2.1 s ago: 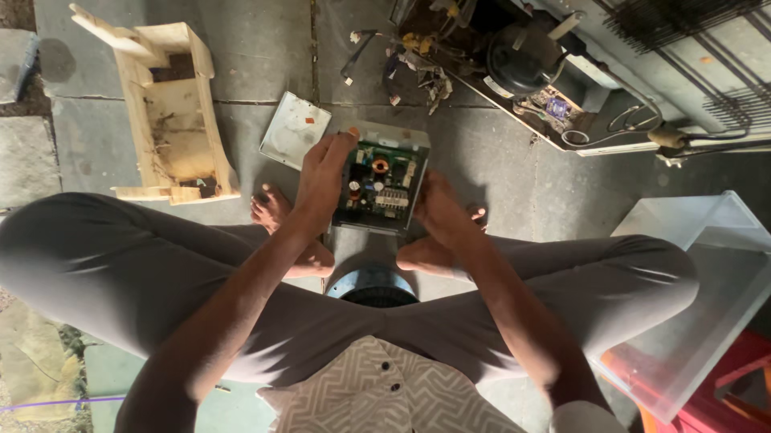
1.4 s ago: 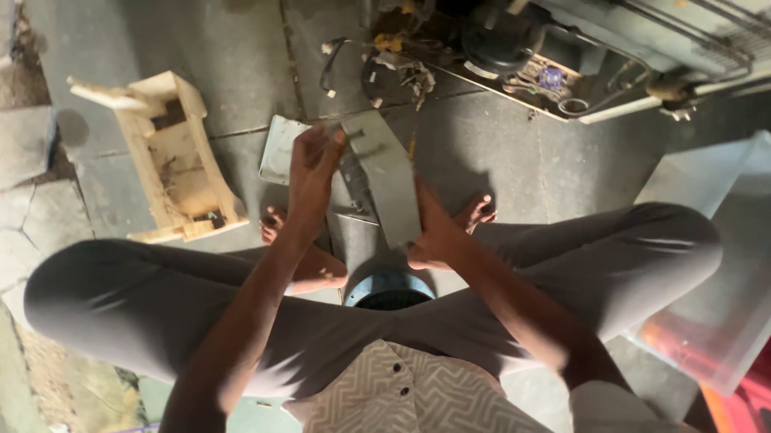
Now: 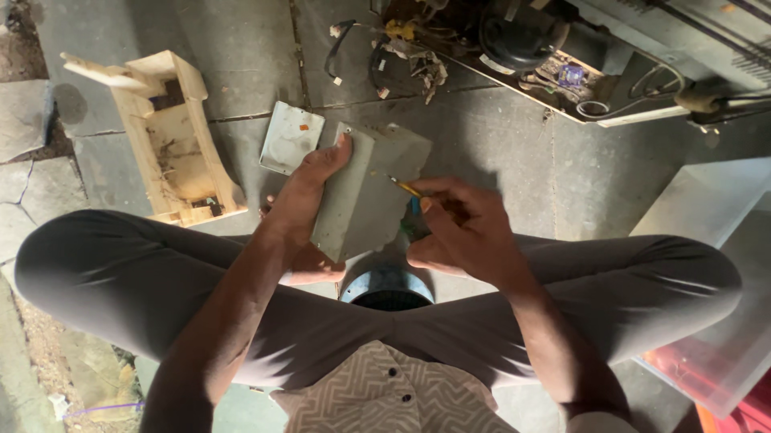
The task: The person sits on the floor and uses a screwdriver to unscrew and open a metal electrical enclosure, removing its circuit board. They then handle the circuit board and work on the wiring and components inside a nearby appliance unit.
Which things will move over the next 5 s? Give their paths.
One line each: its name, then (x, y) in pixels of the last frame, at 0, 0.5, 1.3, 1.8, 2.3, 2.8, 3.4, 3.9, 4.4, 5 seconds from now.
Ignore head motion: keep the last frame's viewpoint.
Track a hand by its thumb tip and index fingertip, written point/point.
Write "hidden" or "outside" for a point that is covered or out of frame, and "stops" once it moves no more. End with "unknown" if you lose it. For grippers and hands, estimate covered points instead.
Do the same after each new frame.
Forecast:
grey metal enclosure box: (369, 195) (365, 197) (358, 190) (356, 190) (353, 188) (351, 192) (351, 194) (350, 206) (344, 212) (337, 211)
small yellow screwdriver: (411, 190) (406, 200) (400, 213) (397, 214) (395, 216) (394, 220) (394, 226) (389, 234) (383, 238) (375, 236)
left hand: (341, 138)/(374, 161) (346, 154)/(373, 170) (361, 191)/(369, 180) (360, 194)/(369, 183) (363, 202)/(367, 194) (362, 204)/(367, 187) (368, 210)/(370, 178) (358, 221)/(360, 200) stops
right hand: (425, 207)/(412, 191) (418, 222)/(402, 193) (410, 237)/(386, 190) (411, 241)/(387, 201) (411, 238)/(385, 202) (408, 240)/(384, 206) (403, 241)/(382, 217) (398, 248)/(376, 220) (392, 254)/(372, 228) (381, 251)/(361, 224)

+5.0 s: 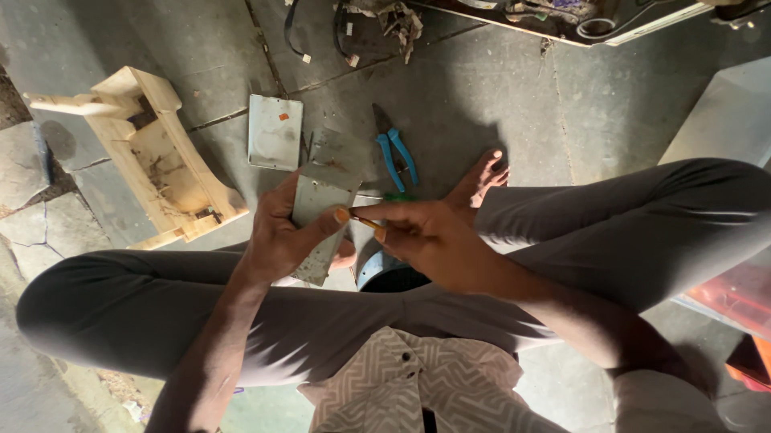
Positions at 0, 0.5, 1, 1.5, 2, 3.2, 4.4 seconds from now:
grey metal enclosure box: (324, 204) (326, 210) (321, 210) (352, 213) (353, 213) (352, 212) (324, 212)
small yellow screwdriver: (370, 223) (371, 225) (374, 223) (377, 221) (381, 209) (380, 212) (365, 233)
left hand: (342, 217)/(341, 188) (345, 215)/(341, 186) (335, 215)/(332, 195) (327, 198)/(350, 191) (322, 185)/(348, 178) (330, 193)/(349, 187) (336, 221)/(332, 197)
right hand: (377, 238)/(354, 212) (382, 240)/(356, 216) (381, 249)/(352, 214) (389, 225)/(360, 224) (394, 214)/(372, 211) (395, 222)/(373, 209) (378, 243)/(355, 248)

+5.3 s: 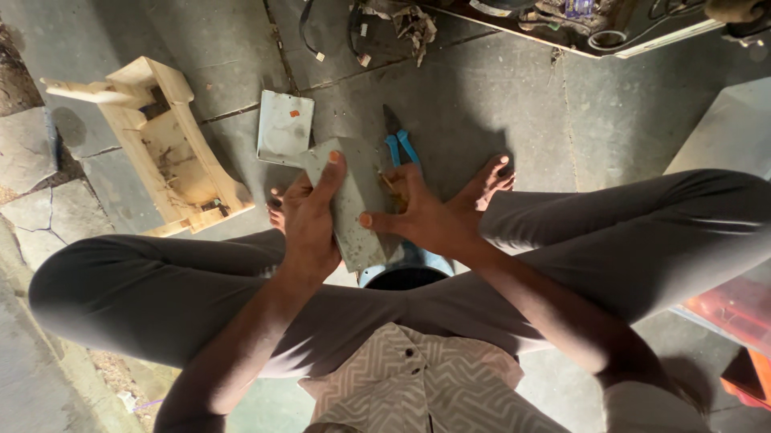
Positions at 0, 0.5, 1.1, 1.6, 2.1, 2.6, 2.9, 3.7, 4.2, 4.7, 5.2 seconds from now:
grey metal enclosure box: (354, 204) (379, 212) (380, 208) (384, 214) (392, 216) (393, 215) (397, 202) (385, 143) (385, 147) (386, 148) (373, 147)
small yellow screwdriver: (392, 189) hidden hidden hidden hidden hidden hidden (428, 150) (450, 150) (462, 144) (447, 143)
green circuit board: hidden hidden (364, 239) (363, 229) (368, 225) (371, 226) (371, 214) hidden hidden hidden hidden
left hand: (330, 162)/(349, 164) (392, 211)/(368, 168) (375, 211)/(373, 176) (388, 230)/(381, 185) (395, 232)/(387, 196) (399, 234)/(386, 196) (392, 223)/(376, 185) (382, 200)/(340, 146) (368, 175)/(332, 150) (362, 194)/(363, 172) (330, 168)/(324, 144)
right hand: (361, 217)/(384, 169) (402, 202)/(369, 179) (406, 201)/(372, 174) (410, 212)/(375, 198) (407, 211)/(379, 196) (409, 212)/(376, 191) (408, 207)/(388, 163) (411, 159)/(426, 131) (423, 165)/(426, 155) (434, 162)/(439, 145) (414, 162)/(421, 141)

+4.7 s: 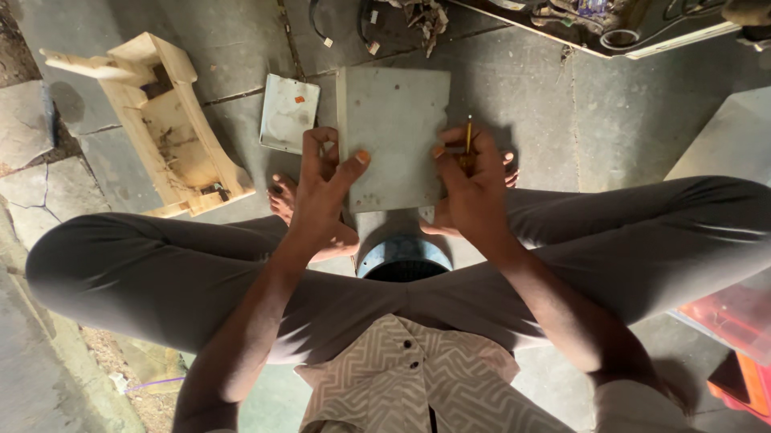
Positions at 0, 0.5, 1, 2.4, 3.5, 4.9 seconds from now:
grey metal enclosure box: (393, 138) (379, 137) (387, 139) (414, 150) (420, 117) (414, 133)
green circuit board: hidden hidden hidden (400, 151) hidden (375, 167)
left hand: (366, 184)/(369, 161) (335, 155)/(330, 131) (347, 155)/(342, 124) (421, 186)/(381, 122) (360, 163)/(378, 131) (411, 204)/(378, 137)
right hand: (440, 155)/(446, 138) (420, 153)/(428, 133) (417, 148)/(420, 138) (428, 179)/(427, 193) (471, 138)/(437, 141) (451, 148)/(418, 168)

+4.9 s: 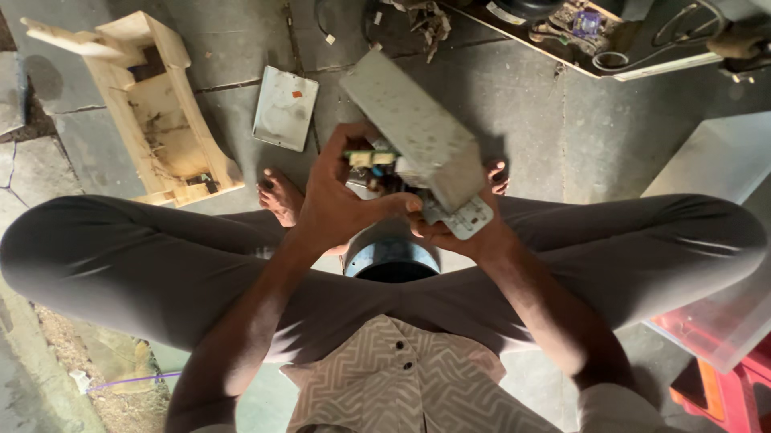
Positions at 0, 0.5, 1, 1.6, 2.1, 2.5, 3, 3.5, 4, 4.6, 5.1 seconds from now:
grey metal enclosure box: (417, 136) (406, 139) (369, 148) (363, 237) (372, 268) (378, 270) (379, 273) (371, 273) stops
small yellow screwdriver: hidden hidden hidden (397, 256) (407, 265) (415, 270) (416, 281) (406, 317) stops
left hand: (414, 205)/(384, 137) (410, 187)/(389, 175) (324, 139)/(318, 144) (355, 186)/(368, 187) (384, 220)/(400, 232) (393, 219)/(411, 235) (392, 223)/(402, 232) (402, 251)/(396, 247) (401, 247)/(397, 244) stops
right hand: (450, 153)/(416, 171) (444, 155)/(418, 169) (418, 158)/(404, 163) (394, 258)/(375, 236) (410, 272)/(387, 252) (415, 276)/(400, 258) (422, 291)/(402, 270) (413, 324)/(386, 302) (414, 327)/(389, 301) (406, 324)/(385, 299) (407, 324)/(384, 301)

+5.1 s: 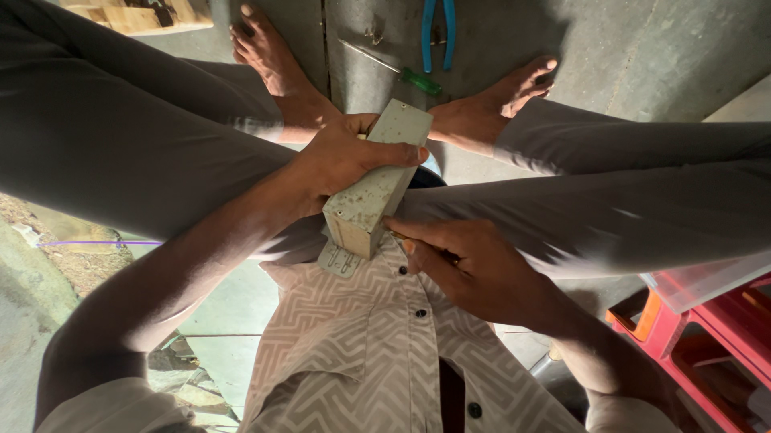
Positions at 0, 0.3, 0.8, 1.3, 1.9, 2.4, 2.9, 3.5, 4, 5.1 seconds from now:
grey metal enclosure box: (376, 180) (375, 179) (375, 179) (383, 181) (374, 164) (441, 109) (423, 109) (425, 150) (422, 153) (420, 159)
small yellow screwdriver: (408, 241) (405, 242) (406, 242) (407, 244) (494, 121) (514, 169) (484, 189) (444, 215) stops
left hand: (418, 157)/(411, 151) (415, 155)/(406, 149) (415, 153)/(411, 145) (425, 164)/(421, 152) (372, 118)/(410, 107) (339, 29)/(417, 37) (399, 106)/(398, 50) (433, 151)/(425, 99) (437, 153)/(422, 103) (435, 159)/(418, 106)
right hand: (413, 249)/(389, 218) (413, 251)/(388, 222) (417, 252)/(387, 220) (406, 252)/(392, 243) (453, 171)/(456, 129) (534, 109)/(518, 129) (486, 142)/(467, 128) (442, 229)/(425, 196) (444, 225)/(433, 202) (443, 227)/(429, 205)

